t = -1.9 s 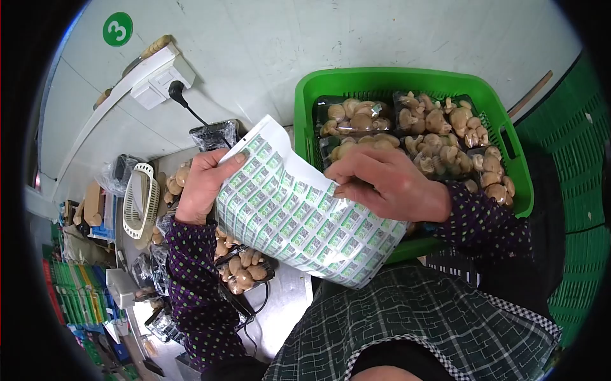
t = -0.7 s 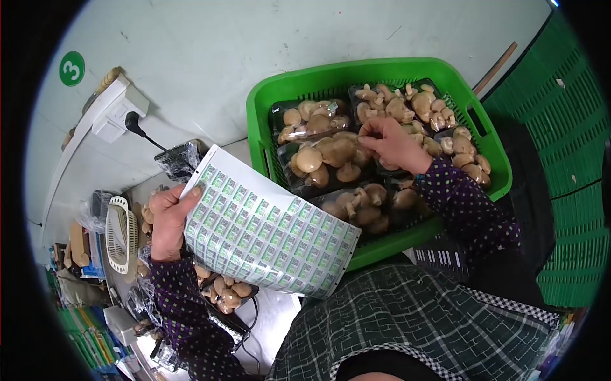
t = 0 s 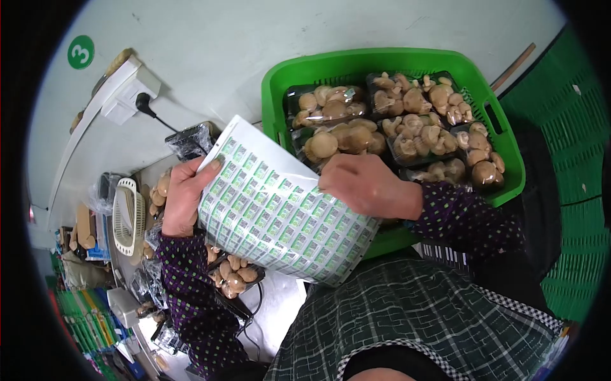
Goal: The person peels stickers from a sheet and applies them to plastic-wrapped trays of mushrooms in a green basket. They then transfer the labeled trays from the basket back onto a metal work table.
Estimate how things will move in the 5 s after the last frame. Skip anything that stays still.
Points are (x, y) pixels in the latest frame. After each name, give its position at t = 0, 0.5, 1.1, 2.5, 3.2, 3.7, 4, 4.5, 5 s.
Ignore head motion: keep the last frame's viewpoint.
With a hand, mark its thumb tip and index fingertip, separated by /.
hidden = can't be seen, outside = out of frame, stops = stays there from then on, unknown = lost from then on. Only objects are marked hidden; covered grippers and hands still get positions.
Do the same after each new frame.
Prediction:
sheet of green stickers: (282, 211) (278, 207) (282, 212) (291, 212) (281, 214) (268, 196) (256, 210) (276, 227) (280, 236)
small green sticker: (320, 188) (366, 133) stops
small green sticker: hidden hidden (328, 187) (328, 206) (389, 198) hidden hidden hidden hidden
small green sticker: hidden hidden hidden hidden hidden hidden hidden (331, 215) (336, 234)
left hand: (217, 162)/(228, 160) (210, 164)/(222, 164) (212, 170)/(222, 168) (233, 166)/(242, 162) (207, 172)/(216, 170) (191, 168)/(199, 159) (177, 177)/(186, 171) (189, 176)/(199, 170) (210, 175)/(218, 176)
right hand: (330, 192)/(325, 183) (373, 130)/(377, 129) (336, 195)/(326, 182) (341, 215)/(343, 203) (398, 198)/(400, 194) (343, 181)/(349, 167) (336, 185)/(324, 170) (343, 217)/(327, 202) (345, 231)/(333, 221)

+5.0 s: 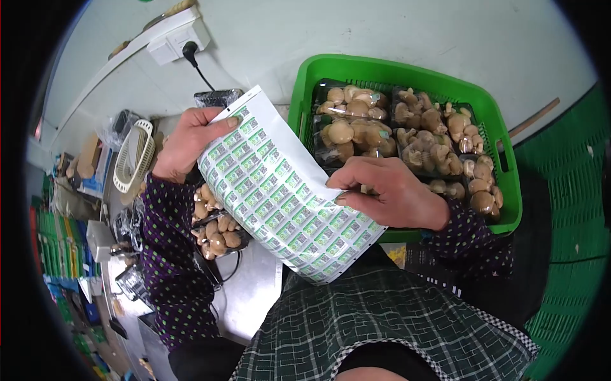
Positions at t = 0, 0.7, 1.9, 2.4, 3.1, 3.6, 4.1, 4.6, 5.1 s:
sheet of green stickers: (282, 190) (323, 189) (326, 186) (306, 182) (299, 192) (301, 151) (256, 174) (258, 217) (281, 231)
small green sticker: (335, 200) (374, 194) hidden hidden hidden hidden hidden hidden hidden
small green sticker: hidden hidden (381, 184) (359, 181) (442, 154) (440, 178) hidden hidden hidden
small green sticker: hidden hidden hidden hidden hidden hidden (320, 137) (321, 196) (338, 211)
left hand: (235, 119)/(241, 125) (267, 122)/(269, 128) (254, 128)/(259, 130) (245, 134)/(249, 136) (252, 125)/(255, 126) (234, 109)/(235, 107) (160, 184)/(162, 175) (178, 198)/(184, 197) (216, 202)/(218, 206)
right hand: (343, 200)/(335, 186) (380, 196)/(380, 189) (386, 182)/(380, 170) (365, 181)/(360, 173) (449, 154)/(448, 153) (440, 177)/(443, 169) (330, 144)/(320, 128) (326, 198)/(310, 195) (341, 212)/(327, 208)

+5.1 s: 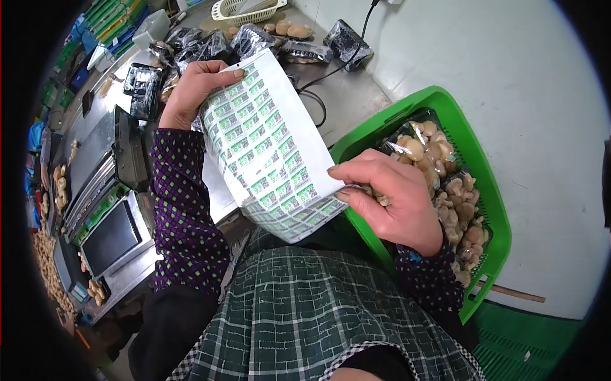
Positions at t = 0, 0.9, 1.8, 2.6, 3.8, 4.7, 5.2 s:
sheet of green stickers: (267, 152) (419, 184) (381, 168) (420, 177) (381, 134) (476, 153) (434, 165)
small green sticker: (340, 190) (460, 198) hidden (460, 195) stops
small green sticker: hidden hidden (373, 208) (468, 210) hidden hidden (487, 232)
small green sticker: hidden hidden hidden hidden hidden (474, 157) (506, 224)
left hand: (240, 74)/(238, 80) (309, 68)/(310, 72) (309, 74)/(308, 79) (322, 65)/(322, 70) (294, 45)/(301, 61) (305, 14)/(317, 18) (302, 28)/(302, 5)
right hand: (345, 194)/(338, 173) (464, 202)/(466, 201) (399, 214)/(400, 202) (475, 222)/(474, 215) (475, 135)/(469, 126) (472, 163)/(474, 157) (501, 233)/(502, 231)

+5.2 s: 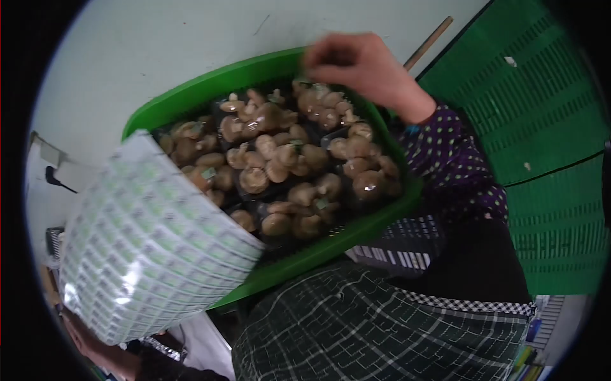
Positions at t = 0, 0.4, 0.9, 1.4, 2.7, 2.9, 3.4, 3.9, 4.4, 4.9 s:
sheet of green stickers: (153, 243) (119, 248) (104, 247) (146, 220) stops
wrapped mushroom tray: (154, 320) (154, 320) (154, 320) (154, 320) (154, 320) (171, 308) (168, 317) (101, 224) (179, 135) (173, 134)
small green sticker: (304, 72) (358, 142) hidden hidden hidden hidden hidden hidden hidden hidden
left hand: (76, 308)/(61, 299) (77, 319)/(71, 302) (110, 290)/(113, 287) (149, 315)/(138, 325) (142, 306)/(138, 307) (173, 300)/(156, 300) (167, 311)/(158, 323) (115, 263)/(76, 242) (170, 255)/(157, 250) (142, 312)/(128, 320)
right hand: (315, 86)/(314, 82) (361, 139)/(361, 133) outside (150, 331)/(139, 330) (138, 302)/(122, 291) (157, 292)/(159, 278) (155, 295)/(150, 281) (125, 191)/(118, 158) (186, 123)/(203, 104) (182, 129)/(175, 106)

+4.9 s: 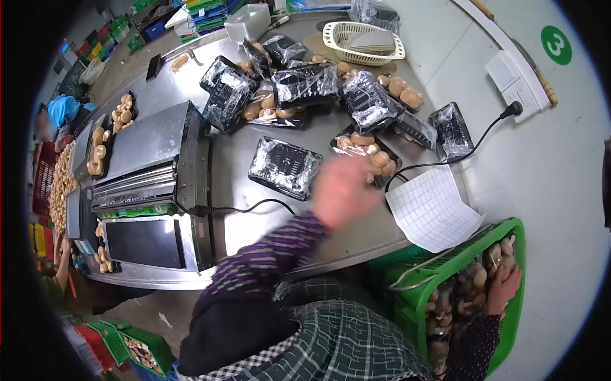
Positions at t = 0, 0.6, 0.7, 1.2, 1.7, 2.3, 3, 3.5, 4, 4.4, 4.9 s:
wrapped mushroom tray: (284, 168) (319, 175) (348, 159) (502, 299) (482, 286) (472, 288) stops
wrapped mushroom tray: (227, 81) (227, 81) (227, 81) (227, 81) (230, 79) (233, 76) (329, 61) (454, 342) (417, 318) (422, 319) (422, 319)
left hand: (368, 196)/(361, 166) (300, 160)/(298, 145) (326, 154)/(320, 118) (495, 276)/(518, 281) (468, 312)/(490, 305) (254, 109)/(230, 85) (314, 70)/(315, 51) (477, 334)/(491, 328) (457, 313)/(481, 312) (466, 255)/(490, 234) (361, 101)/(358, 79)
right hand: (503, 270)/(518, 264) (434, 281)/(446, 262) (476, 287)/(464, 273) (511, 325)/(516, 311) (489, 300)/(508, 290) (481, 290)/(499, 279) (496, 302)/(523, 292) (465, 355)/(472, 345) (432, 345)/(434, 355) (430, 315)/(460, 299) (432, 316)/(463, 308)

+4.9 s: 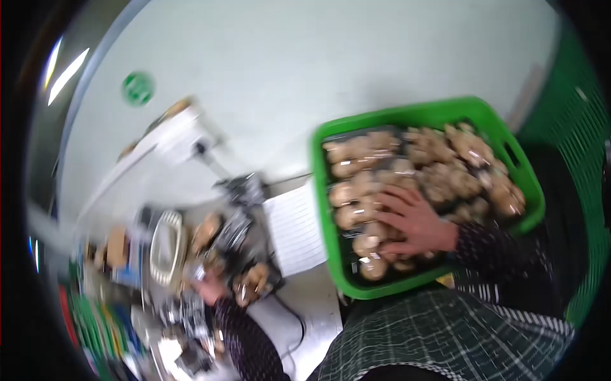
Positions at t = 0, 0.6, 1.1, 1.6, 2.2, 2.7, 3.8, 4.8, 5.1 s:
wrapped mushroom tray: (205, 270) (387, 158) (418, 143) (411, 126) (423, 140) (406, 144) stops
wrapped mushroom tray: (254, 283) (254, 283) (254, 283) (254, 283) (255, 270) (377, 147) (417, 186) (417, 186) hidden
wrapped mushroom tray: (195, 314) (195, 314) (195, 314) (195, 314) (195, 314) (195, 314) (195, 314) (238, 179) (430, 173)
left hand: (209, 272)/(191, 271) (370, 183)/(372, 168) (429, 199)/(421, 172) (401, 208)/(384, 184) (263, 283)/(239, 268) (369, 181)/(363, 141) (388, 143)/(378, 127) (207, 219)/(212, 204) (402, 222)/(401, 185)
right hand: (385, 249)/(380, 215) (430, 129)/(421, 127) (444, 126)/(449, 128) (408, 142)/(402, 126) (436, 132)/(437, 121) (451, 133)/(431, 126) (454, 167)/(458, 144) (394, 135)/(374, 131) (482, 146)/(437, 156)

